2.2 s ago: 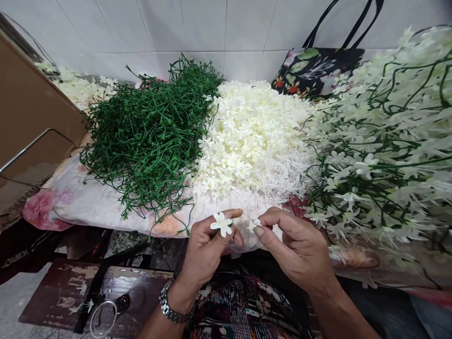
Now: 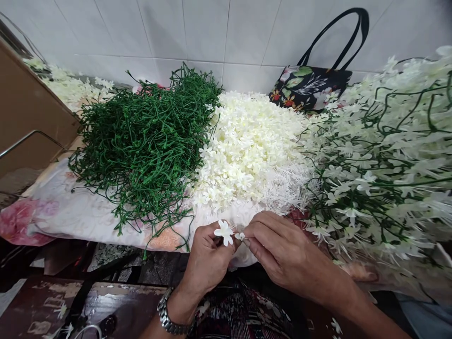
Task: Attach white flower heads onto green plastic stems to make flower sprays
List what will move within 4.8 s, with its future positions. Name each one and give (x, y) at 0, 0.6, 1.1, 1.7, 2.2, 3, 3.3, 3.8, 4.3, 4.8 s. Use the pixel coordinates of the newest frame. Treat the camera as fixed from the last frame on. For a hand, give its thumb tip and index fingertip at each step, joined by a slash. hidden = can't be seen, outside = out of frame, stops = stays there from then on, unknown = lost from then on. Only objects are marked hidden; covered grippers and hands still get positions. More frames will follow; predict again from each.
green stem with white flower: (225, 233) (218, 231) (214, 229) (214, 229) (220, 232) (224, 231) (225, 233) (237, 240) (225, 237) (225, 242)
left hand: (243, 237)/(233, 250) (237, 236)/(234, 241) (236, 235)/(231, 242) (237, 234)/(233, 239) (231, 234)/(234, 241) (241, 236)/(231, 248) (237, 237)/(235, 247) (228, 247)/(241, 246) (229, 233)/(236, 244) (227, 236)/(239, 241)
right hand: (250, 236)/(247, 249) (247, 238)/(242, 243) (252, 234)/(243, 226) (243, 231)/(239, 237) (244, 230)/(237, 237) (249, 229)/(245, 238) (253, 233)/(245, 240) (251, 231)/(243, 238) stops

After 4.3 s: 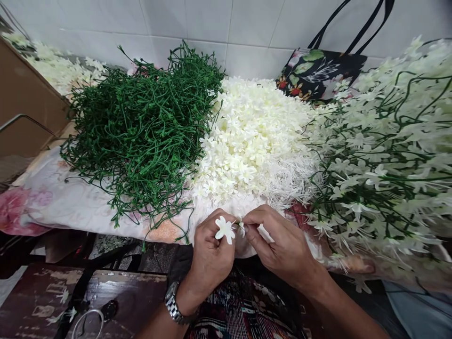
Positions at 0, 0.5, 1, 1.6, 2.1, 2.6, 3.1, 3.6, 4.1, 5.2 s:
green stem with white flower: (225, 230) (225, 235) (228, 233) (220, 229) (220, 237) (227, 234) (209, 229) (223, 231) (227, 227) (226, 249)
white flower head: (242, 227) (241, 228) (239, 226) (237, 225) (237, 224) (237, 225) (234, 225) (238, 223) (236, 222) (247, 236)
left hand: (230, 226)/(237, 238) (228, 229)/(240, 234) (227, 231)/(240, 235) (226, 227)/(236, 234) (227, 226)/(238, 228) (225, 231)/(235, 235) (226, 221)/(232, 230) (228, 226)/(235, 239) (227, 230)/(233, 238) (235, 233)/(248, 238)
right hand: (250, 223)/(243, 228) (250, 223)/(242, 230) (248, 222)/(241, 230) (246, 222)/(239, 229) (245, 222)/(239, 229) (246, 219)/(238, 228) (244, 224)/(237, 228) (248, 221)/(238, 226) (244, 220)/(237, 229) (258, 234)/(251, 240)

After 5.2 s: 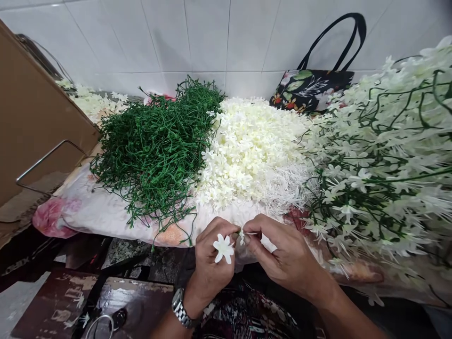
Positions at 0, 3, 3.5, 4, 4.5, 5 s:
left hand: (232, 234)/(243, 237) (323, 199)/(346, 177) (419, 238)/outside (393, 218)/(427, 202) (254, 213)/(265, 216) (250, 175)/(259, 178)
right hand: (251, 233)/(245, 238) outside outside outside (383, 229)/(376, 217) (273, 185)/(269, 196)

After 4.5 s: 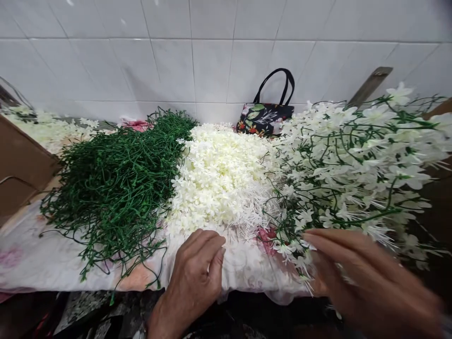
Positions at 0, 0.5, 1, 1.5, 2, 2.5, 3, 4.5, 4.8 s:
white flower head: hidden hidden hidden (197, 258) (191, 266) (191, 280) (200, 255) hidden hidden
green plastic stem: hidden hidden hidden hidden hidden hidden hidden (158, 258) (181, 246)
left hand: (218, 246)/(228, 247) (217, 203)/(226, 204) (200, 235)/(209, 226) (203, 257)/(200, 258) (199, 261)/(195, 265) (201, 272)/(197, 276) (195, 264)/(208, 264) (152, 298)/(168, 302) (123, 276)/(111, 252)
right hand: (319, 248)/(310, 240) (238, 210)/(236, 221) (228, 243)/(226, 250) (209, 255)/(201, 258) (202, 264)/(202, 266) (202, 279)/(201, 283) (214, 243)/(212, 248) (170, 259)/(167, 268) (185, 249)/(189, 258)

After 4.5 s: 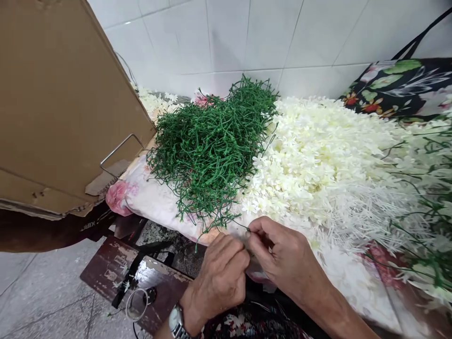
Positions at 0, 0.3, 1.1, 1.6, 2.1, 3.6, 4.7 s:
white flower head: hidden hidden hidden hidden (308, 247) hidden (339, 254)
green plastic stem: (244, 227) (269, 224) (299, 229) (296, 254) (272, 264) (307, 237) (306, 257)
left hand: (237, 259)/(252, 270) (207, 229)/(204, 206) (230, 235)/(229, 208) (264, 260)/(272, 250) (287, 267)/(275, 272) (307, 234)/(317, 243) (312, 249)/(332, 264)
right hand: (258, 233)/(253, 240) (276, 229)/(278, 240) (307, 237)/(306, 239) (318, 275)/(308, 280) (301, 333)/(282, 328) (358, 270)/(350, 281) (346, 256)/(338, 268)

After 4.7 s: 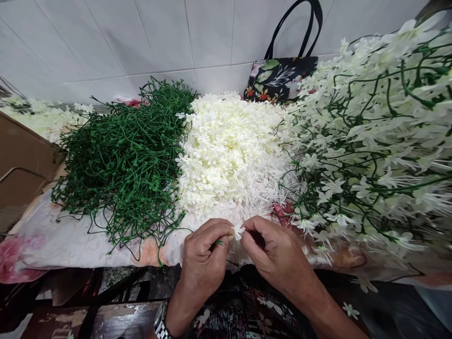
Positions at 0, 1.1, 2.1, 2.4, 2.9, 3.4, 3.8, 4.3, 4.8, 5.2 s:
white flower head: (238, 231) (235, 245) (242, 250) (249, 249) (244, 252) (244, 248) (241, 247) (235, 246) (235, 250) (230, 245)
green plastic stem: (220, 244) (212, 249) (224, 245) (225, 246) (236, 248) (239, 247) (238, 245) (235, 244) (234, 249) (231, 245)
left hand: (224, 234)/(237, 241) (227, 244)/(231, 254) (236, 249)/(241, 252) (226, 246)/(240, 248) (234, 248)/(248, 249) (236, 246)/(246, 262) (234, 245)/(242, 264) (232, 242)/(238, 261) (230, 244)/(235, 266) (228, 243)/(229, 266)
right hand: (248, 228)/(246, 241) (245, 246)/(234, 247) (249, 243)/(247, 254) (256, 241)/(256, 253) (253, 247)/(249, 256) (254, 246)/(249, 257) (251, 243)/(247, 253) (244, 241)/(242, 250) (247, 245)/(242, 254) (241, 241)/(237, 249)

